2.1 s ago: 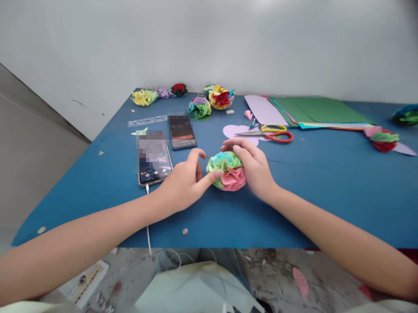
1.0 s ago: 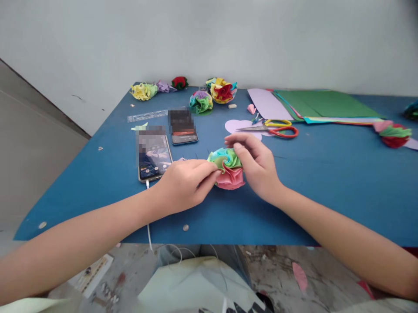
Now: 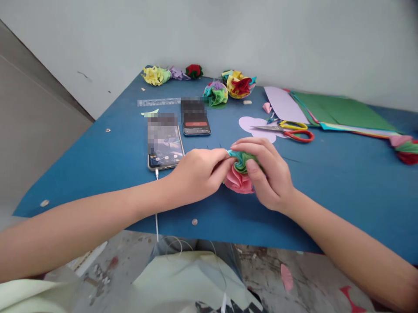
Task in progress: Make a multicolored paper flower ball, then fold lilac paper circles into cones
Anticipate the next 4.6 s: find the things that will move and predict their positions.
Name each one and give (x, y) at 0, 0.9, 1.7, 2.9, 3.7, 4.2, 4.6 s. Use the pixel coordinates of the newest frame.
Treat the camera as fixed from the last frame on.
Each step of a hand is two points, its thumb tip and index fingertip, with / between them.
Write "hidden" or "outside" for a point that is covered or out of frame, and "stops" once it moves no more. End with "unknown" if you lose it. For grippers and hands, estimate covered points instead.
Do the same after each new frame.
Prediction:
green, pink and blue paper flower ball: (240, 171) (238, 166) (240, 166) (233, 152) (232, 153) (234, 152) (235, 151)
left hand: (234, 162)/(224, 173) (231, 174)/(241, 174) (249, 182)/(253, 130) (245, 160)/(236, 136) (238, 145)/(239, 142) (239, 160)/(238, 141) (240, 153)/(241, 138)
right hand: (249, 165)/(233, 151) (255, 153)/(239, 143) (260, 144)/(249, 128) (249, 163)/(247, 159) (247, 158)/(245, 155) (248, 160)/(244, 156) (251, 155)/(247, 153)

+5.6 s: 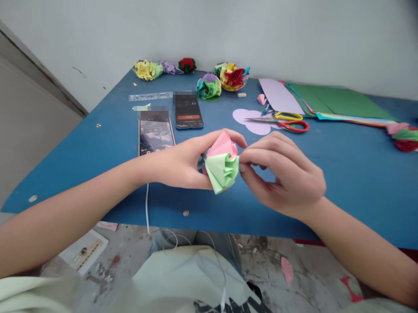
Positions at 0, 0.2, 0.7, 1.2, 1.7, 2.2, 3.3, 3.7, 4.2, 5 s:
green, pink and blue paper flower ball: (221, 163) (220, 162) (220, 166) (207, 158) (225, 136) (220, 146) (214, 151) (216, 148) (216, 148) (214, 121)
scissors with red and yellow handles: (278, 121) (278, 121) (278, 121) (278, 121) (278, 121) (278, 121) (278, 121) (278, 121) (278, 121) (275, 110)
left hand: (226, 188)/(249, 147) (228, 174)/(246, 143) (226, 157)/(228, 156) (207, 145)/(218, 148) (218, 142)/(219, 97) (224, 151)/(228, 122) (224, 135)/(221, 121) (219, 126)/(215, 117) (220, 133)/(220, 116) (214, 142)/(233, 130)
right hand: (242, 165)/(236, 167) (239, 163)/(236, 163) (229, 167)/(229, 167) (241, 164)/(223, 137) (234, 150)/(240, 109) (230, 153)/(224, 122) (217, 133)/(210, 121) (231, 124)/(218, 116) (232, 120)/(224, 119) (262, 124)/(264, 111)

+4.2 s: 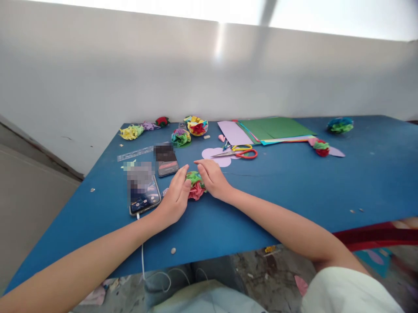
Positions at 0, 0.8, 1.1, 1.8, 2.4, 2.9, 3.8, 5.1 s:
green, pink and blue paper flower ball: (195, 185) (189, 164) stops
lilac paper circle: hidden hidden hidden (229, 155) (225, 152) (202, 199) (199, 195) (198, 195)
scissors with red and yellow handles: (235, 153) (233, 145) stops
left hand: (190, 181)/(190, 166) (190, 184)/(201, 173) (190, 206)/(201, 194) (193, 212)/(200, 204) (192, 208)/(196, 203) (187, 201)/(192, 196) (190, 204)/(192, 204) (193, 215)/(196, 207)
right hand: (199, 167)/(194, 164) (226, 159)/(226, 148) (223, 158)/(227, 145) (223, 160)/(224, 148) (227, 156)/(229, 149) (207, 204)/(202, 193) (211, 203)/(201, 201) (207, 207)/(200, 195)

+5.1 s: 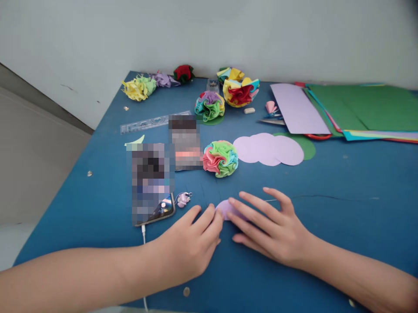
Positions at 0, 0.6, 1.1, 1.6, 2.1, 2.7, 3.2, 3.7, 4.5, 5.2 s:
left hand: (217, 239)/(222, 226) (213, 243)/(213, 235) (127, 192)/(140, 198) (128, 182)/(141, 186) (134, 185)/(154, 182) (137, 183)/(157, 178) (141, 211)/(161, 203) (219, 227)/(220, 207) (215, 241)/(225, 226) (212, 242)/(221, 231)
right hand: (239, 233)/(231, 215) (246, 241)/(248, 230) (253, 233)/(253, 235) (253, 232)/(255, 237) (253, 232)/(255, 237) (253, 233)/(255, 235) (248, 230)/(248, 227) (248, 216)/(240, 207) (245, 230)/(236, 225) (242, 226)/(231, 219)

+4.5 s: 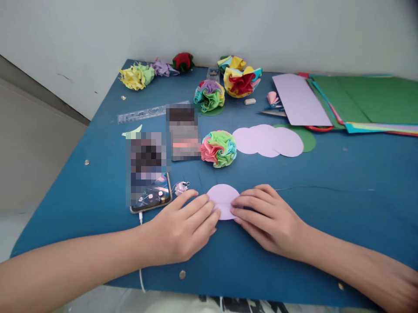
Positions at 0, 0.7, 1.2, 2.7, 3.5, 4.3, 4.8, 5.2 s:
lilac paper circle: (223, 202) (221, 200) (222, 200) (222, 200) (222, 199) (221, 202) (223, 245) (219, 234)
left hand: (211, 229)/(221, 215) (208, 230)/(218, 220) (207, 230)/(217, 220) (211, 233)/(225, 216) (205, 235)/(217, 222) (206, 236)/(213, 227) (207, 230)/(218, 222) (203, 238)/(204, 226)
right hand: (241, 219)/(232, 214) (238, 216)/(227, 208) (241, 222)/(232, 216) (240, 215)/(231, 211) (238, 215)/(230, 211) (228, 217)/(221, 203) (251, 261)/(231, 258) (246, 251)/(233, 243)

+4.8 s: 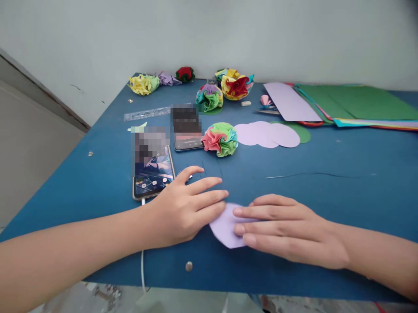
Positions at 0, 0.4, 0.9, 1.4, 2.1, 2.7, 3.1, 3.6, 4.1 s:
lilac paper circle: (232, 225) (227, 218) (229, 215) (225, 210) (225, 203) stops
left hand: (214, 212)/(225, 204) (210, 220)/(210, 210) (218, 238)/(233, 226) (216, 233)/(228, 219) (213, 230)/(228, 216) (220, 226)/(228, 213) (220, 229)/(230, 213) (216, 229)/(221, 216) (214, 216)/(219, 197)
right hand: (264, 236)/(242, 237) (257, 234)/(242, 229) (263, 231)/(240, 230) (250, 228)/(240, 228) (242, 205)/(241, 205) (242, 209)/(237, 199) (241, 211)/(234, 200) (241, 211)/(233, 198) (243, 215)/(239, 201)

